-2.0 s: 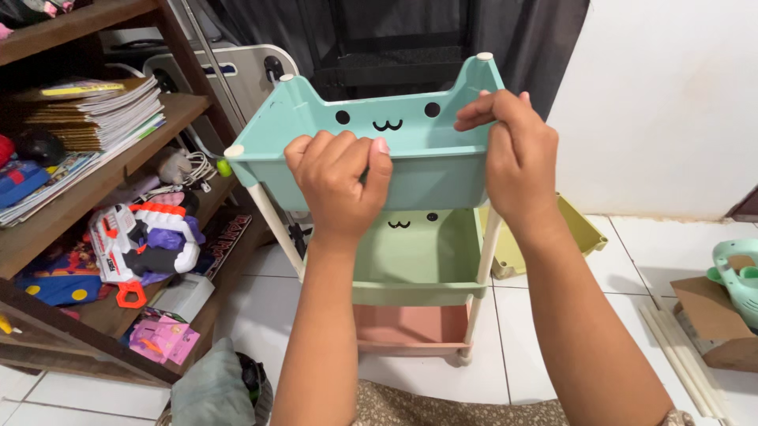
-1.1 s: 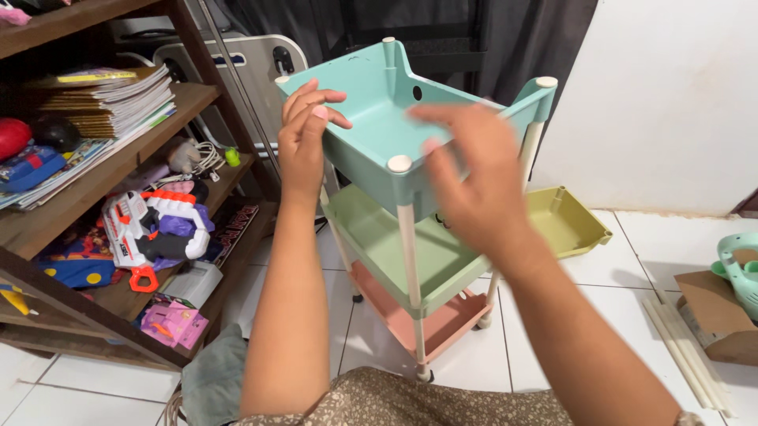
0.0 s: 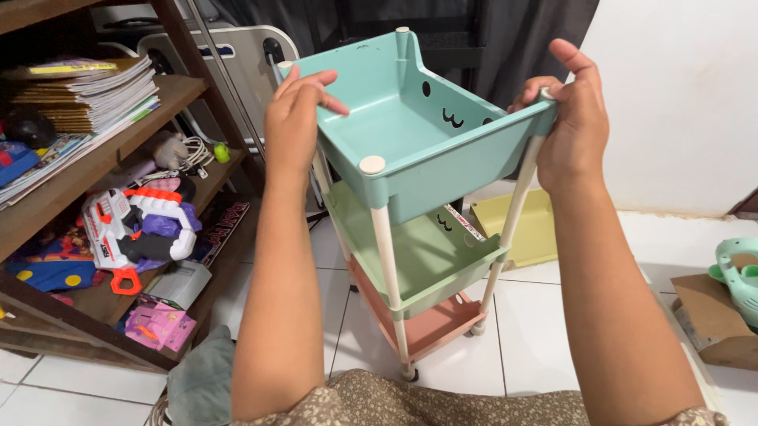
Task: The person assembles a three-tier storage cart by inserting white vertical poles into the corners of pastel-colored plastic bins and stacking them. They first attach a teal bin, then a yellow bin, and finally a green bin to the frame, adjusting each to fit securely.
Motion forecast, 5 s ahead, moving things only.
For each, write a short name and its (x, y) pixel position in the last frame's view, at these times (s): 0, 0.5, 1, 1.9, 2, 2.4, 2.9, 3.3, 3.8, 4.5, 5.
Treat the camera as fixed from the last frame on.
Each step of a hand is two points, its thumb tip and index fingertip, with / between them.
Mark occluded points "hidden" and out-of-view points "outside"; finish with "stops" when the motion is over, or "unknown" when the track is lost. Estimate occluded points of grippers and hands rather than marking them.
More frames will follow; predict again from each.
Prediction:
three-tier pastel storage cart: (415, 213) (424, 217) (432, 212) stops
left hand: (314, 81)/(345, 103) (429, 106)/(407, 151) (420, 112)/(398, 153) (388, 126)/(364, 159) (383, 130)/(362, 158) (415, 122)/(397, 158) (416, 118)/(399, 155) (418, 100)/(402, 149) (412, 112)/(399, 162) stops
right hand: (561, 89)/(551, 50) (559, 95)/(512, 83) (562, 102)/(516, 94) (460, 100)/(476, 105) (461, 103)/(477, 110) (461, 110)/(479, 118) (473, 51)/(490, 76) (442, 100)/(460, 150) (443, 108)/(456, 152) stops

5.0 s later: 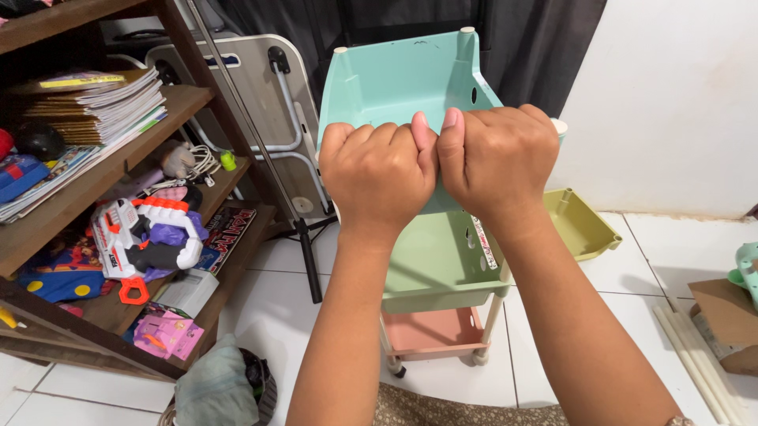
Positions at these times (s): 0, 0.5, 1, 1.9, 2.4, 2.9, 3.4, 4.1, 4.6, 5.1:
three-tier pastel storage cart: (435, 213) (437, 213) (437, 213) (437, 212) (437, 213) (437, 212) (437, 212) (439, 218) (438, 230) (436, 226)

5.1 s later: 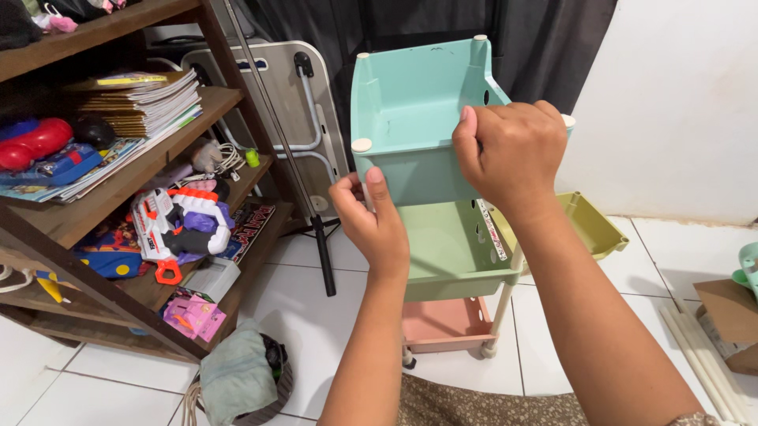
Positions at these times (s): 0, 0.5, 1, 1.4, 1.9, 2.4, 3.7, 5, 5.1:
three-tier pastel storage cart: (448, 208) (449, 209) (450, 209) (447, 213) (453, 215) (448, 214) (441, 210) (424, 215) (424, 213)
left hand: (375, 173)/(364, 178) (371, 170)/(370, 191) (377, 171)/(378, 184) (377, 176)/(374, 179) (379, 167)/(380, 187) (362, 167)/(367, 183) (366, 173)/(365, 185) (499, 155)/(488, 129) (557, 144)/(529, 111)
right hand: (470, 109)/(482, 145) (470, 115)/(483, 149) (373, 157)/(391, 142) (359, 159)/(372, 143) (385, 151)/(393, 120) (544, 164)/(554, 157) (544, 160)/(522, 183) (531, 179)/(496, 191) (522, 184)/(494, 179)

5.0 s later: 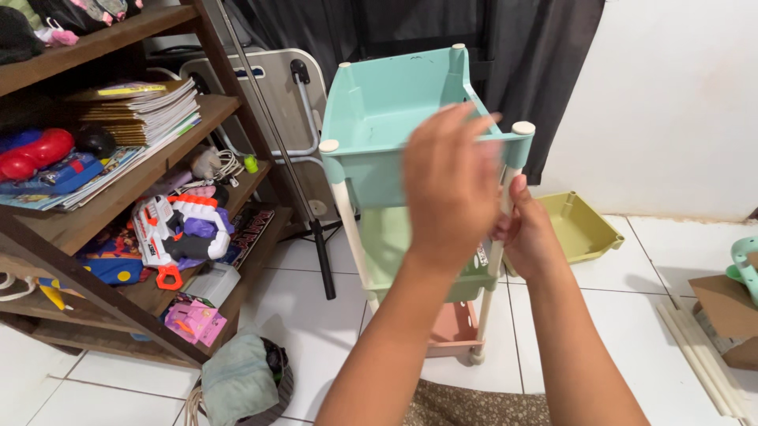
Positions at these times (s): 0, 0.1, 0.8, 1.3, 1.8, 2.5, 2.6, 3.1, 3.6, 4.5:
three-tier pastel storage cart: (420, 213) (419, 211) (415, 212) (415, 213) (405, 207) (456, 206) (456, 205) (448, 204) (457, 208) (418, 202)
left hand: (489, 152)/(477, 127) (545, 141)/(517, 110) (534, 124)/(521, 123) (530, 128)/(527, 130) (491, 136)/(489, 141) (339, 145)/(333, 139) (351, 164)/(339, 157) (378, 173)/(365, 180) (351, 161)/(358, 183) (296, 146)/(306, 160)
right hand: (523, 176)/(490, 189) (515, 181)/(488, 178) (502, 193)/(486, 192) (499, 196)/(488, 205) (463, 209)/(447, 214) (397, 179)/(397, 146) (368, 172)/(370, 129) (321, 158)/(328, 142) (376, 149)/(376, 119) (536, 147)/(534, 152)

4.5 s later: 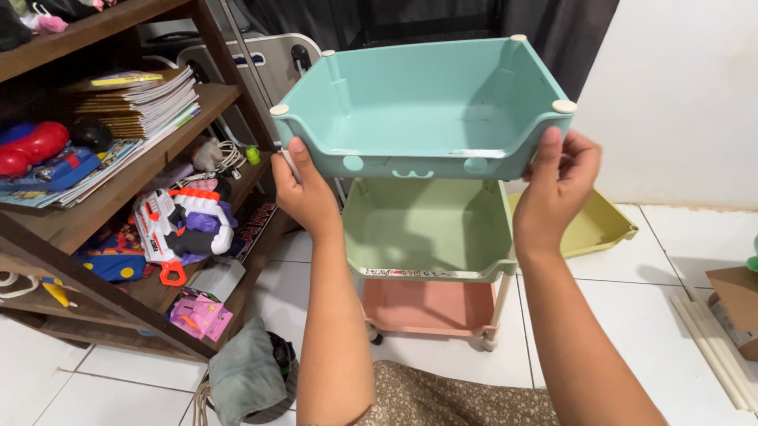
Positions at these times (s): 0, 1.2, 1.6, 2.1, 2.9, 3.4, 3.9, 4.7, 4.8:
three-tier pastel storage cart: (426, 199) (427, 195) (416, 196) (422, 197) (419, 205) (449, 217) (443, 207) (429, 207) (428, 207)
left hand: (296, 142)/(306, 156) (300, 148)/(280, 159) (576, 115)/(550, 86) (579, 120)/(545, 114) (548, 141)/(529, 134) (385, 153)/(394, 158) (356, 184)/(343, 176) (336, 184)/(324, 179) (337, 187)/(328, 189)
right hand: (555, 138)/(552, 143) (552, 154)/(537, 181) (525, 169)/(515, 180) (513, 173)/(511, 173) (496, 207)/(492, 201) (558, 172)/(590, 152) (493, 186)/(518, 182) (474, 192)/(495, 204) (472, 192)/(495, 203)

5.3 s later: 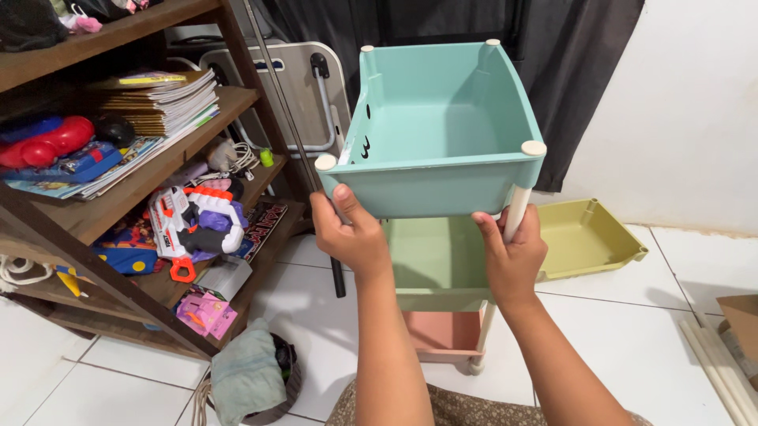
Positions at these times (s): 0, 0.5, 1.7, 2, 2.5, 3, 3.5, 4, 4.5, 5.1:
three-tier pastel storage cart: (436, 219) (441, 215) (455, 225) (455, 226) (456, 224) (459, 222) (460, 220) (464, 222) (463, 216) (455, 222)
left hand: (339, 187)/(346, 208) (356, 187)/(359, 193) (373, 206)/(358, 196) (379, 207)/(370, 183) (386, 211)/(376, 203) (385, 219)/(397, 225) (382, 217)/(396, 232) (379, 220)/(400, 244) (435, 205)/(428, 190) (590, 148)/(561, 154)
right hand: (478, 212)/(500, 224) (484, 209)/(531, 201) (337, 179)/(377, 171) (346, 160)/(377, 168) (351, 153)/(378, 162) (354, 156)/(381, 165) (344, 156)/(388, 158) (352, 136)/(395, 141) (525, 220)/(558, 201) (522, 216)/(517, 217)

